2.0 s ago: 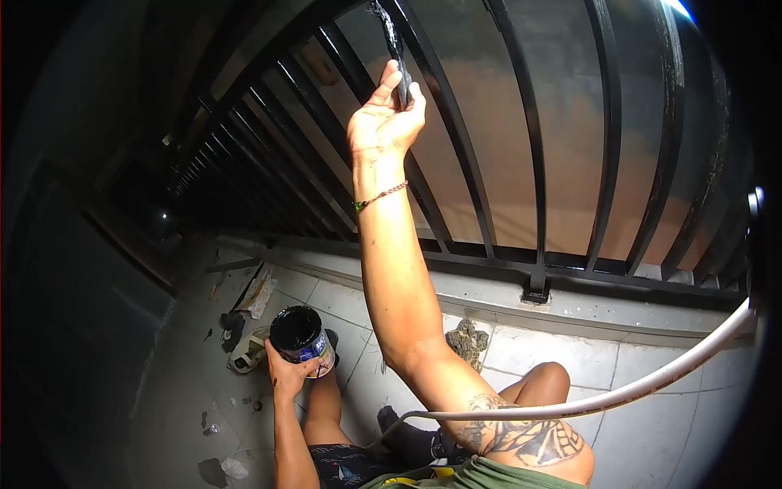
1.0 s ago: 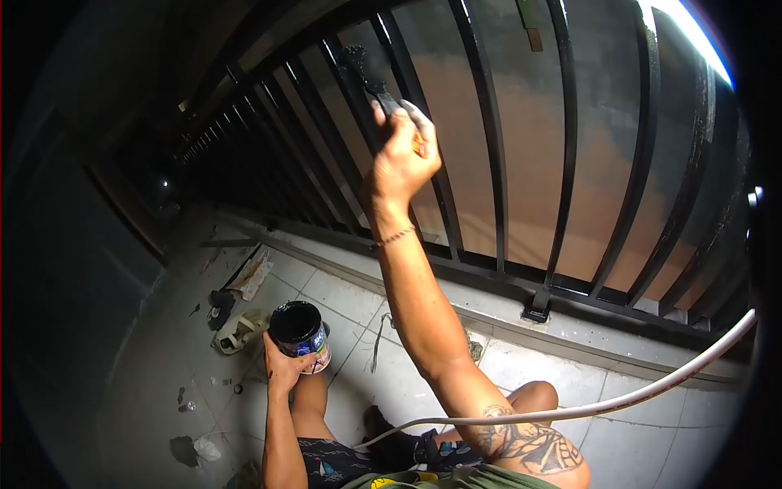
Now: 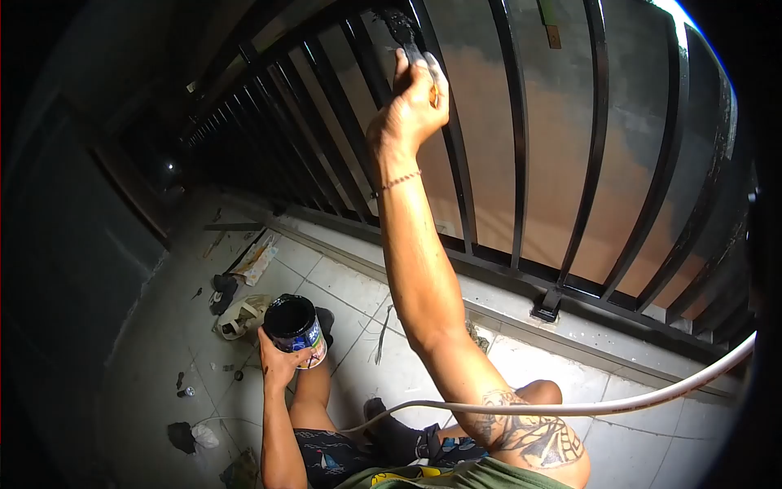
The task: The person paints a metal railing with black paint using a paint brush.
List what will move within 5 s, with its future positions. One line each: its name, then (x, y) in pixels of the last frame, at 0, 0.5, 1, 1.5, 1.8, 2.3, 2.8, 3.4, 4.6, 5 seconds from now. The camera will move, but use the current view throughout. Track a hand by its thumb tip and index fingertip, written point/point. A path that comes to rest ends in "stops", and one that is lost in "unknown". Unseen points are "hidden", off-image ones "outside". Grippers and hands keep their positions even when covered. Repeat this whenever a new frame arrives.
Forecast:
paint brush with black bristles: (412, 51) (395, 58) (402, 50) (381, 48) (375, 62) (383, 59) (438, 76) (452, 45) (556, 44) (567, 214)
open can of black paint: (295, 330) (292, 334) (291, 335) (286, 335) (288, 336) (285, 338) (290, 335) (294, 331) (311, 323) (310, 320)
left hand: (309, 350)/(277, 320) (308, 353)/(272, 322) (307, 351)/(270, 325) (303, 353)/(265, 328) (304, 352)/(267, 326) (302, 355)/(263, 327) (305, 353)/(269, 325) (309, 352)/(275, 324) (325, 342)/(293, 317) (324, 339)/(291, 311)
right hand: (423, 60)/(426, 52) (415, 76)/(400, 68) (421, 62)/(409, 57) (402, 71)/(388, 65) (405, 75)/(392, 74) (410, 68)/(402, 70) (450, 81)/(455, 76) (483, 66)/(473, 59) (590, 73)/(577, 64) (588, 236)/(582, 228)

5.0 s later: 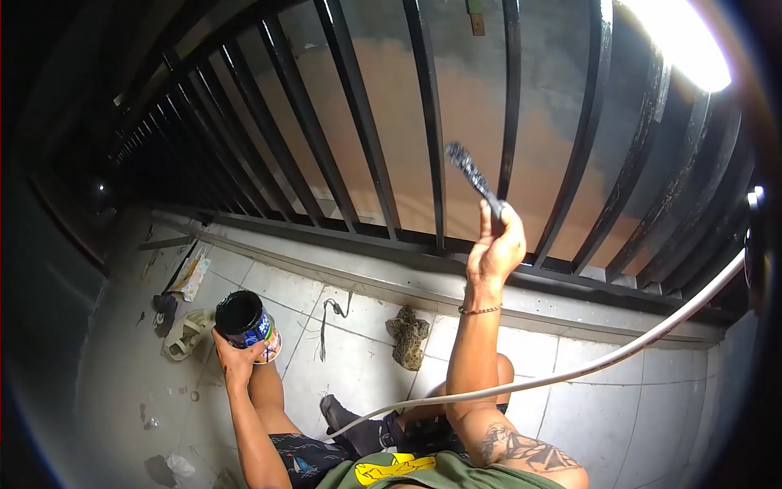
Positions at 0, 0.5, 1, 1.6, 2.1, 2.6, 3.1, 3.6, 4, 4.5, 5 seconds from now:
paint brush with black bristles: (484, 191) (529, 147) (467, 28) (467, 42) (470, 63) (588, 53) (605, 112) (550, 192) (608, 123) (603, 108) (583, 184)
open can of black paint: (247, 326) (268, 318) (315, 298) (311, 295) (311, 301) (309, 301) (299, 300) (295, 301) stops
left hand: (263, 343)/(228, 320) (284, 338)/(249, 309) (333, 324)/(298, 288) (325, 321)/(296, 287) (325, 324)/(297, 289) (321, 324)/(293, 291) (312, 324)/(281, 288) (308, 326)/(277, 289) (310, 328)/(274, 288) (308, 325)/(274, 287) (303, 325)/(269, 288)
right hand: (508, 210)/(500, 202) (537, 180)/(550, 165) (473, 93)/(455, 79) (445, 97)/(441, 88) (451, 126)/(449, 118) (608, 76)/(615, 60) (611, 139)/(622, 119) (552, 216)/(561, 194) (605, 146)/(617, 132) (606, 130)/(613, 113) (588, 201)/(595, 187)

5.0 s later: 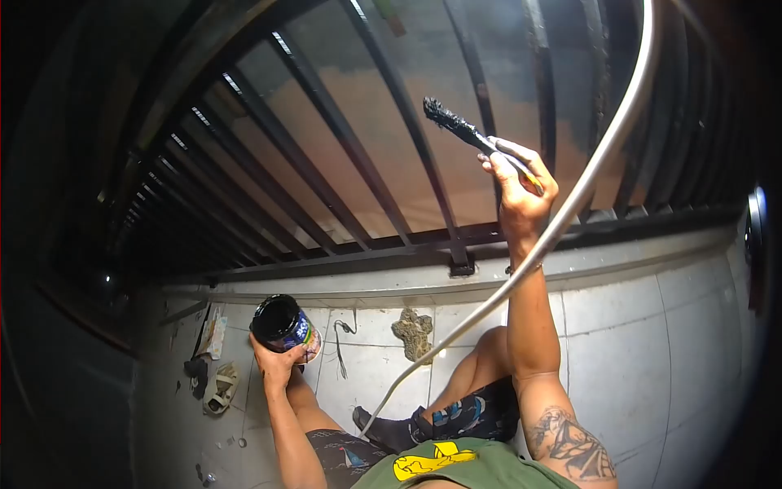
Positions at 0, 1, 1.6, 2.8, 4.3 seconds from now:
paint brush with black bristles: (481, 143) (386, 9) (354, 52) (356, 36) (458, 107)
open can of black paint: (285, 329) (281, 334) (275, 337) (270, 341) (345, 298)
left hand: (301, 346)/(265, 322) (298, 353)/(262, 331) (293, 351)/(257, 333) (290, 356)/(254, 338) (364, 325)/(331, 293)
right hand: (492, 157)/(496, 140) (383, 35)/(382, 17) (350, 67)/(364, 50) (352, 44)/(364, 29) (428, 152)/(437, 141)

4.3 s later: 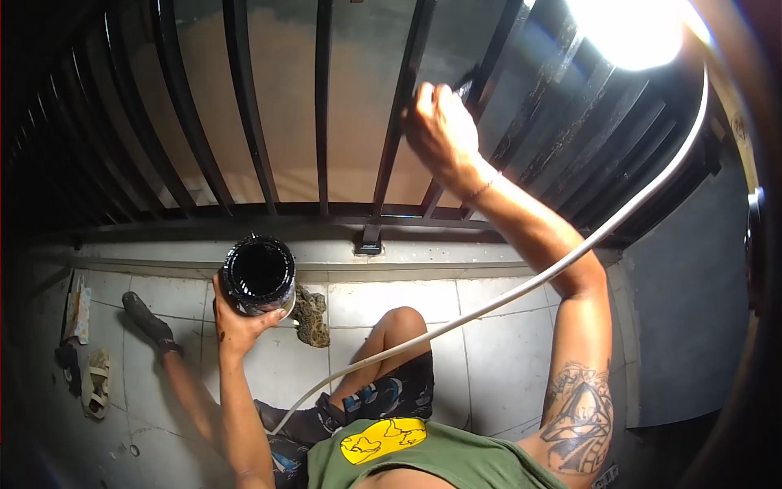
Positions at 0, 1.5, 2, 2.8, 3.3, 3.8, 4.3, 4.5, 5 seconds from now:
paint brush with black bristles: (463, 89) (442, 204) (496, 102) (433, 167) (417, 166) (414, 189) (437, 81) (432, 160) (430, 138)
open can of black paint: (259, 278) (255, 282) (250, 286) (250, 285) (241, 284) (232, 286) (234, 287) (241, 285) (244, 287)
left hand: (284, 313)/(239, 270) (279, 316)/(235, 271) (274, 319)/(232, 276) (274, 315)/(231, 278) (264, 315)/(225, 282) (253, 313)/(218, 286) (255, 315)/(221, 288) (263, 315)/(227, 286) (267, 318)/(228, 284)
right hand: (406, 120)/(423, 113) (442, 229)/(443, 224) (494, 142)/(487, 122) (411, 198)/(414, 193) (413, 168)/(420, 171) (399, 212)/(401, 208) (429, 117)/(431, 111) (412, 192)/(418, 186) (424, 142)/(429, 141)

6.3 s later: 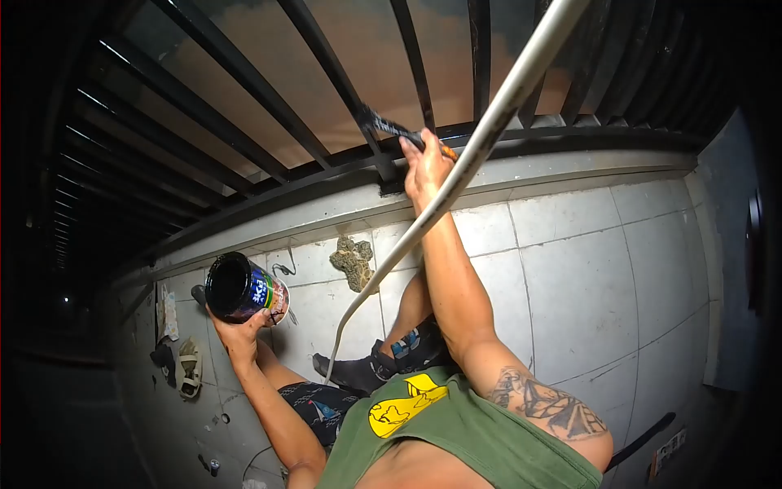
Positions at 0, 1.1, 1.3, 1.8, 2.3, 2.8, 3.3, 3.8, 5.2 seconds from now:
paint brush with black bristles: (406, 134) outside (362, 24) (474, 186) (545, 231) (664, 293) (499, 150) (520, 74) outside
open can of black paint: (246, 291) (238, 298) (237, 304) (250, 312) (266, 310) (246, 311) (266, 298) (292, 279) (300, 272)
left hand: (267, 311)/(225, 286) (264, 319)/(218, 292) (263, 324)/(218, 298) (275, 332)/(234, 308) (292, 338)/(255, 304) (270, 339)/(232, 300) (289, 325)/(257, 292) (310, 305)/(274, 273) (322, 299)/(281, 261)
right hand: (426, 128)/(420, 132) outside (387, 17)/(381, 25) (496, 177)/(490, 177) (570, 238)/(562, 237) (674, 341)/(674, 325) (505, 164)/(499, 150) (527, 103)/(522, 92) (548, 47)/(549, 30)

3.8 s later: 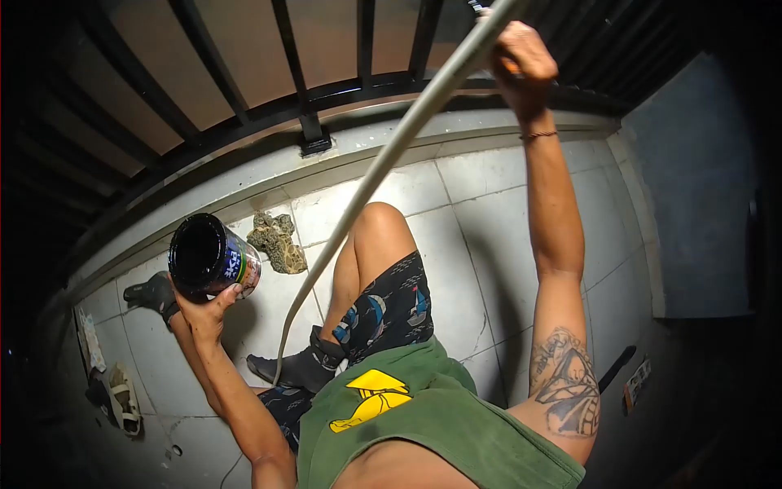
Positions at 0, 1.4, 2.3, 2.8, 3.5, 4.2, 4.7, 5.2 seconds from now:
paint brush with black bristles: (484, 15) outside hidden outside outside outside (392, 68) outside
open can of black paint: (214, 259) (223, 246) (208, 255) (209, 257) (207, 257) (209, 253) (220, 253) (224, 251)
left hand: (238, 288)/(191, 256) (253, 276)/(199, 237) (240, 283)/(185, 249) (238, 284)/(189, 253) (237, 285)/(185, 252) (229, 281)/(190, 255) (239, 281)/(199, 254) (241, 277)/(206, 250)
right hand: (485, 42)/(486, 28) outside unknown

